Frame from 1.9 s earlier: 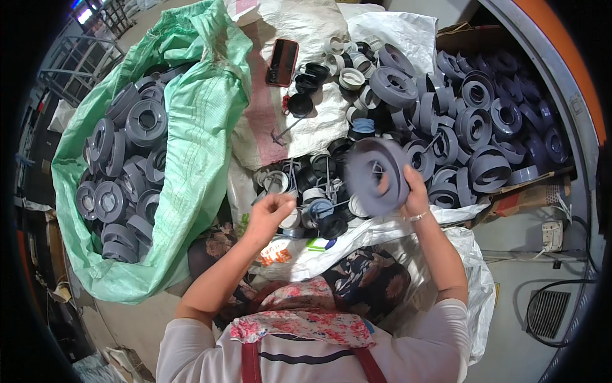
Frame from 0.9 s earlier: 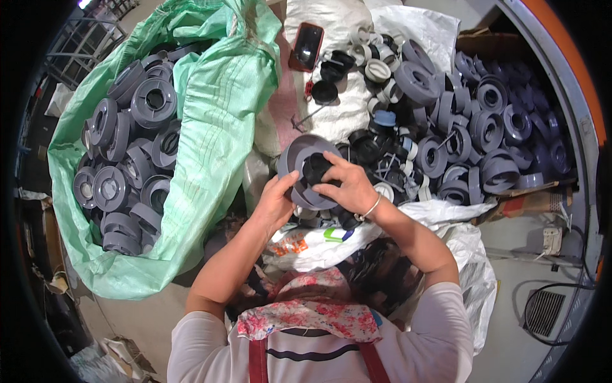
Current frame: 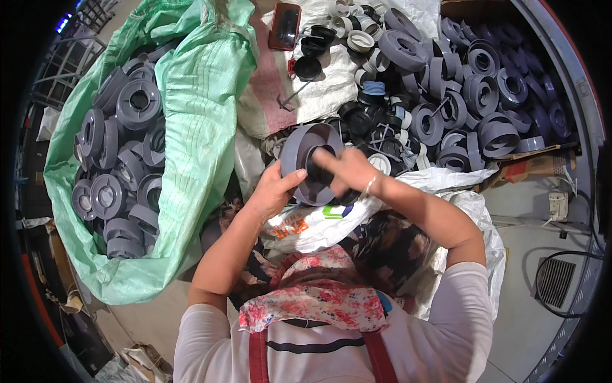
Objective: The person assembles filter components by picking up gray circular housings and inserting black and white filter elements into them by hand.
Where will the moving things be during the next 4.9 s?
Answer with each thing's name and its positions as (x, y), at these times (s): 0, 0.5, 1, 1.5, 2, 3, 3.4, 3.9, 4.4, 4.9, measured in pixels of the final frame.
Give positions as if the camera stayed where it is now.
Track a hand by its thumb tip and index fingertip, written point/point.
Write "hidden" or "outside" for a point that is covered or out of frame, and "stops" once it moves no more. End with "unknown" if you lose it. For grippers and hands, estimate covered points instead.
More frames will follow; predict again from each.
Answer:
gray circular housing: (312, 164) (262, 144) (317, 123) stops
gray circular housing: (403, 50) (403, 50) (363, 130) (303, 149) (312, 145) (317, 161) (307, 167) (311, 162) (261, 118) (263, 140)
gray circular housing: (427, 123) (427, 123) (427, 123) (427, 123) (427, 123) (427, 123) (427, 123) (427, 123) (427, 123) (313, 160)
black filter insert: (321, 165) (263, 152) (314, 131) stops
blue filter insert: (373, 89) (373, 89) (373, 89) (352, 112) (322, 146) (326, 163) (318, 167) (324, 160) hidden hidden
left hand: (302, 169)/(305, 156) (283, 164)/(257, 138) (304, 166)/(299, 158) (290, 156)/(291, 149) (296, 152)/(305, 149) (306, 164)/(310, 158) (295, 159)/(301, 161) (310, 170)/(309, 160) (287, 156)/(248, 119) (297, 156)/(304, 154)
right hand: (314, 163)/(334, 171) (366, 66)/(387, 41) (380, 130)/(370, 130) (367, 104)/(361, 80) (321, 165)/(325, 128) (322, 152)/(335, 173) (322, 186)/(321, 150) (323, 158)/(327, 166) (349, 122)/(360, 109) (334, 181)/(327, 153)

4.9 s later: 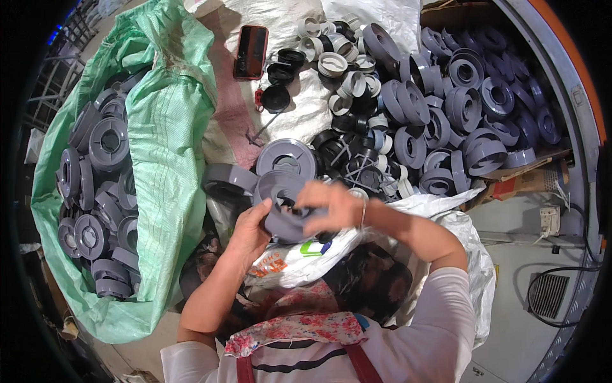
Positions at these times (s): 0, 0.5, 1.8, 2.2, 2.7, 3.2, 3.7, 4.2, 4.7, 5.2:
gray circular housing: (285, 204) (271, 190) (254, 255) stops
gray circular housing: (412, 102) (412, 102) (414, 99) (375, 158) (303, 182) (304, 189) (304, 212) (244, 182) (242, 196) (242, 196)
gray circular housing: (394, 101) (394, 101) (397, 98) (393, 153) (364, 167) (364, 167) (364, 167) (359, 161) (302, 187) (305, 188)
white filter insert: hidden (333, 125) hidden (257, 252) stops
white filter insert: hidden hidden hidden hidden (358, 119) (312, 188) (312, 214) (241, 184) (242, 199) (242, 199)
white filter insert: hidden hidden hidden hidden hidden hidden hidden (330, 160) (337, 153) (313, 189)
left hand: (268, 202)/(277, 196) (276, 207)/(270, 194) (279, 199)/(274, 193) (306, 213)/(304, 216) (302, 214)/(291, 178) (285, 187)/(296, 179) (295, 205)/(300, 190) (289, 208)/(265, 167) (275, 188)/(286, 183) (296, 199)/(297, 185)
right hand: (309, 225)/(300, 195) (331, 143)/(332, 109) (396, 109)/(416, 102) (369, 199)/(369, 173) (353, 126)/(363, 112) (316, 177)/(319, 155) (314, 210)/(324, 190) (349, 179)/(362, 156) (337, 162)/(339, 135) (318, 210)/(310, 167)

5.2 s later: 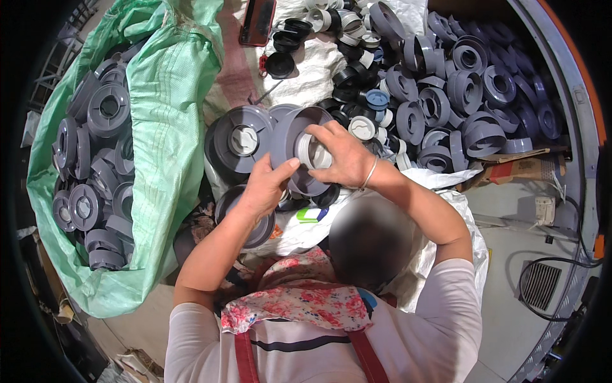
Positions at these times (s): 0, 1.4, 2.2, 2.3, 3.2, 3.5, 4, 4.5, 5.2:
gray circular housing: (304, 150) (254, 139) stops
gray circular housing: (483, 134) (486, 134) (307, 165) (295, 158) (310, 162) (271, 123) (237, 111) stops
gray circular housing: (410, 123) (410, 123) (410, 123) (410, 123) (410, 123) (410, 123) (300, 156) (291, 137) (310, 162)
white filter insert: (361, 128) (361, 128) (361, 128) (357, 126) (321, 161) (262, 120) (259, 115) hidden hidden
blue filter insert: (377, 99) (377, 99) (377, 99) (377, 99) (377, 99) (377, 99) (377, 99) (331, 120) (321, 162)
left hand: (296, 158)/(297, 146) (276, 167)/(267, 172) (294, 165)/(298, 163) (290, 159)/(294, 159) (299, 164)/(305, 159) (292, 173)/(269, 128) (292, 150)/(296, 148) (288, 142)/(290, 136) (299, 163)/(306, 158)
right hand: (317, 172)/(310, 129) (475, 123)/(491, 146) (320, 174)/(320, 157) (343, 136)/(351, 118) (320, 171)/(318, 157) (366, 127)/(391, 105) (336, 159)/(333, 141) (339, 140)/(343, 135) (337, 181)/(313, 148)

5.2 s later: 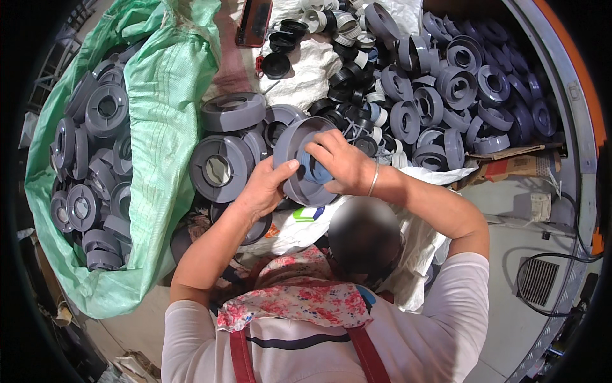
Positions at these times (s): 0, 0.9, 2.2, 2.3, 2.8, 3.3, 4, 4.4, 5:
gray circular housing: (306, 161) (302, 161) (261, 109) stops
gray circular housing: (404, 122) (404, 122) (374, 102) (330, 125) (303, 138) (325, 161) (316, 100) (299, 83) (317, 101)
gray circular housing: hidden hidden hidden hidden (454, 147) (454, 147) (454, 147) (449, 135) (330, 136)
blue filter insert: (317, 160) (316, 159) (268, 108) stops
black filter insert: hidden hidden hidden hidden hidden (332, 162) (300, 88) hidden hidden
left hand: (295, 161)/(302, 156) (297, 165)/(297, 159) (300, 151)/(299, 151) (300, 144)/(304, 141) (301, 152)/(300, 148) (310, 159)/(314, 153) (311, 156)/(296, 100) (304, 105)/(303, 79) (300, 129)/(305, 133)
right hand: (332, 179)/(308, 146) (313, 181)/(318, 142) (360, 132)/(370, 115) (335, 160)/(334, 133) (360, 129)/(366, 128) (335, 177)/(327, 140) (372, 129)/(382, 128) (433, 140)/(451, 140) (363, 142)/(366, 140)

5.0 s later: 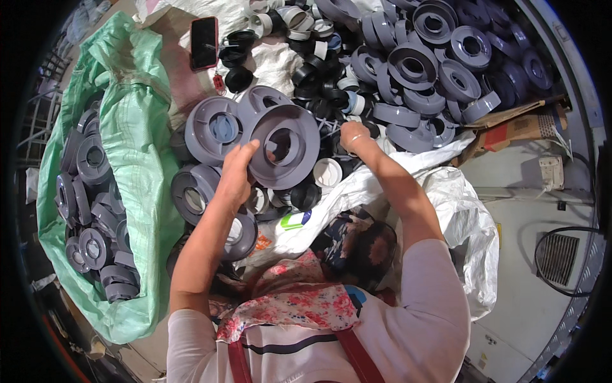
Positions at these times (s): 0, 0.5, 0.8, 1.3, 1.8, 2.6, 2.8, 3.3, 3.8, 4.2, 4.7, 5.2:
gray circular housing: (281, 146) (286, 152) (297, 175) (292, 141) (330, 134) (324, 128) stops
gray circular housing: (396, 115) (396, 115) (396, 115) (396, 115) (396, 115) (352, 121) (302, 169) (255, 195) (290, 182) (295, 194) (290, 180) (300, 185)
black filter insert: hidden (304, 144) (310, 169) (303, 143) hidden hidden hidden (329, 127) stops
white filter insert: (327, 172) (327, 172) (327, 172) (327, 172) (327, 172) (327, 172) (327, 171) (326, 168) (299, 183) (305, 203) (307, 181) (314, 189)
left hand: (259, 142)/(268, 144) (273, 159)/(284, 153) (271, 165)/(286, 164) (301, 177)/(294, 158) (317, 181)/(305, 126) (292, 165)/(277, 125) (263, 168)/(277, 159) (260, 204)/(249, 187) (275, 199)/(281, 183) (278, 203)/(286, 189) (300, 206)/(290, 185) (297, 197)/(297, 182)
right hand: (344, 135)/(347, 132) (300, 166)/(304, 125) (318, 193)/(293, 154) (307, 163)/(305, 161) (342, 115)/(315, 131) (380, 89)/(361, 102) (338, 132)/(332, 137) (329, 174)/(332, 145) (303, 201)/(303, 175) (314, 205)/(292, 190) (307, 176)/(314, 180) (325, 205)/(310, 166)

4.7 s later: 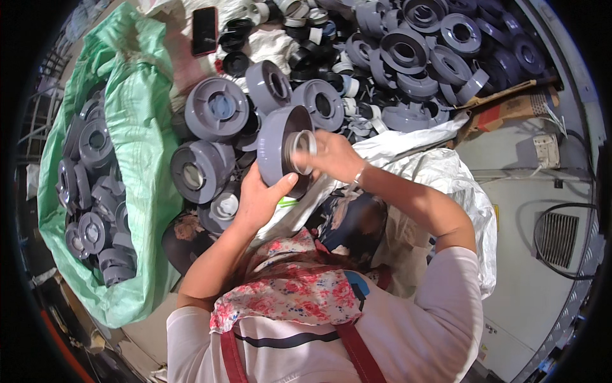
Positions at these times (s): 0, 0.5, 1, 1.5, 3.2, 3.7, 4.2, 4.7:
gray circular housing: (285, 151) (294, 156) (261, 104) (230, 50) stops
gray circular housing: (406, 117) (406, 117) (406, 117) (344, 121) (193, 77) (243, 120) stops
gray circular housing: (404, 51) (404, 51) (404, 51) (404, 51) (404, 51) (394, 78) (330, 107) (355, 56)
gray circular housing: (418, 84) (418, 84) (418, 84) (418, 84) (418, 84) (352, 97) (280, 119) (283, 134)
white filter insert: (301, 151) (308, 158) (265, 98) (227, 48) stops
white filter insert: hidden hidden hidden hidden (186, 84) (247, 126) stops
left hand: (294, 173)/(284, 155) (290, 163)/(292, 152) (282, 145)/(246, 95) (306, 130)/(296, 110) (211, 112)/(168, 80) (290, 140)/(288, 138) (295, 131)/(288, 123) (283, 141)/(278, 133)
right hand: (301, 145)/(309, 153) (319, 176)/(304, 136) (336, 125)/(344, 125) (376, 81)/(362, 105) (363, 67)/(380, 50) (418, 75)/(418, 67) (354, 107)/(351, 112) (378, 91)/(381, 90)

